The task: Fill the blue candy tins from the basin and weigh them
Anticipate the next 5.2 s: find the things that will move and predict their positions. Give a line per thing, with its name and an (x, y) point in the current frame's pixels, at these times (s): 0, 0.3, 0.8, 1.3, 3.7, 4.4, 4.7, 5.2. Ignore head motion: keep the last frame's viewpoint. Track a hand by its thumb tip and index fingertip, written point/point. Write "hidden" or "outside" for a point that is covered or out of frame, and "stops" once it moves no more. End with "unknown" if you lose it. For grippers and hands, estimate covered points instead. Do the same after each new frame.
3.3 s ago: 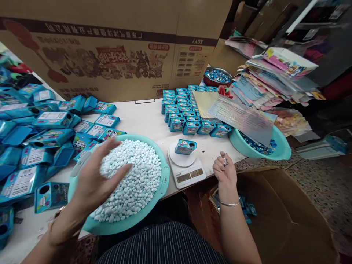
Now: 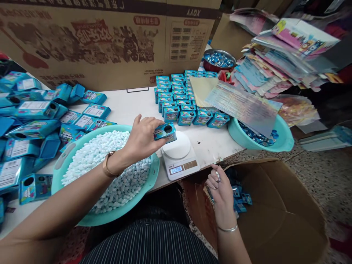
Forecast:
blue candy tin: (164, 133) (173, 133) (181, 134) (181, 137) (179, 140) stops
small handful of white candies: (218, 177) (224, 176) (228, 178) (227, 173) (214, 133) (195, 122) (192, 124) (197, 123)
left hand: (168, 137)/(165, 127) (174, 137)/(173, 125) (181, 138)/(182, 121) (181, 143)/(180, 122) (139, 168)/(137, 149) (138, 165)/(134, 147) stops
right hand: (217, 166)/(212, 167) (225, 166)/(224, 171) (230, 167)/(230, 173) (229, 164)/(229, 168) (218, 123)/(215, 126) (202, 110)/(197, 119) (200, 110)/(194, 119) (203, 111)/(197, 119)

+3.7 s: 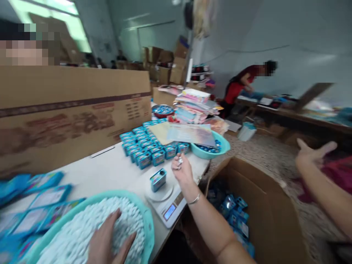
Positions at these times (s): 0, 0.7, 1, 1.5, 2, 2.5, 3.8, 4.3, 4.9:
blue candy tin: (158, 180) (158, 180) (158, 180) (158, 180) (158, 180) (158, 180) hidden hidden outside
small handful of white candies: (180, 161) (163, 159) (162, 161) (165, 159) (168, 159) (176, 158) (169, 177) (170, 184) (165, 188)
left hand: (128, 236)/(119, 214) (126, 232)/(115, 214) (125, 231)/(115, 213) (124, 230)/(114, 213) (125, 230)/(115, 212) (152, 198)/(145, 179) unknown
right hand: (178, 153)/(177, 156) (164, 149)/(164, 156) (162, 150)/(162, 158) (165, 149)/(164, 156) (168, 148)/(167, 155) (175, 149)/(174, 155) (167, 168)/(168, 171) (169, 173)/(168, 179) (149, 174)/(157, 179)

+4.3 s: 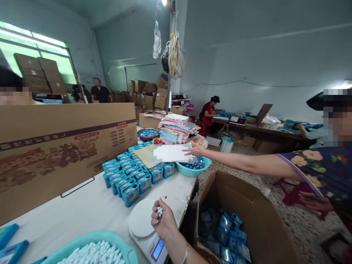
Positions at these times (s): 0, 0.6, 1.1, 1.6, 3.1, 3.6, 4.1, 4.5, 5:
right hand: (157, 198)/(157, 205) (135, 202)/(145, 206) (68, 263)/(79, 258) outside outside outside outside outside outside

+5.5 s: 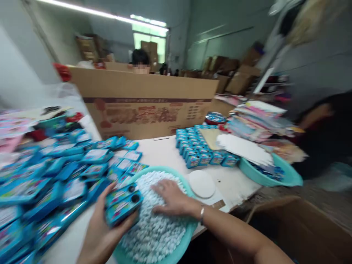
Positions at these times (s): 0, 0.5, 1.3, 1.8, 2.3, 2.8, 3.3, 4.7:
blue candy tin: (125, 208) (127, 203) (145, 199) (147, 200) (143, 196) (142, 198) (129, 215) (147, 194)
blue candy tin: (121, 194) (123, 190) (142, 186) (142, 187) (139, 183) (139, 184) (128, 198) (144, 181)
handful of white candies: hidden (156, 191) (154, 184) (151, 186) (146, 187) (148, 191) hidden hidden
left hand: (134, 205)/(118, 183) (141, 196)/(125, 176) (147, 204)/(139, 175) (148, 203)/(138, 175) (147, 203)/(138, 173) (147, 205)/(132, 176) (140, 213)/(117, 185) (150, 201)/(137, 173)
right hand: (150, 214)/(149, 189) (152, 197)/(149, 191) (150, 173)/(152, 166) (149, 167)/(149, 169) (144, 170)/(144, 173) (157, 161)/(155, 165) (152, 219)/(148, 193) (153, 160)/(154, 163)

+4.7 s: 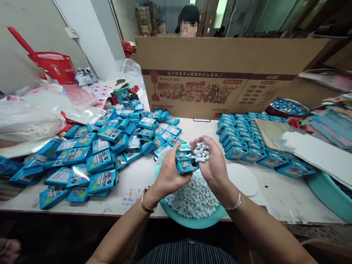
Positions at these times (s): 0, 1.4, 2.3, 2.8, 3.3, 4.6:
blue candy tin: (187, 166) (177, 177) (173, 170) (165, 172) (157, 174) (174, 166)
blue candy tin: (184, 155) (178, 168) (247, 172) (248, 173) (249, 172) (243, 170)
left hand: (190, 173)/(182, 145) (183, 188)/(176, 155) (180, 172)/(170, 158) unknown
right hand: (202, 137)/(202, 140) (199, 172)/(195, 159) (260, 177)/(258, 169) (248, 171)/(243, 159) (195, 188)/(191, 173) (243, 169)/(242, 163)

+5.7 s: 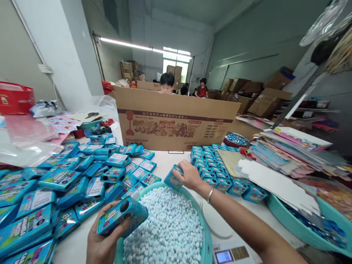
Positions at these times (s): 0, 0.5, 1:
blue candy tin: (174, 177) (180, 157) (180, 156)
right hand: (173, 171)/(177, 172) (177, 154)/(180, 154) (186, 136)/(189, 144)

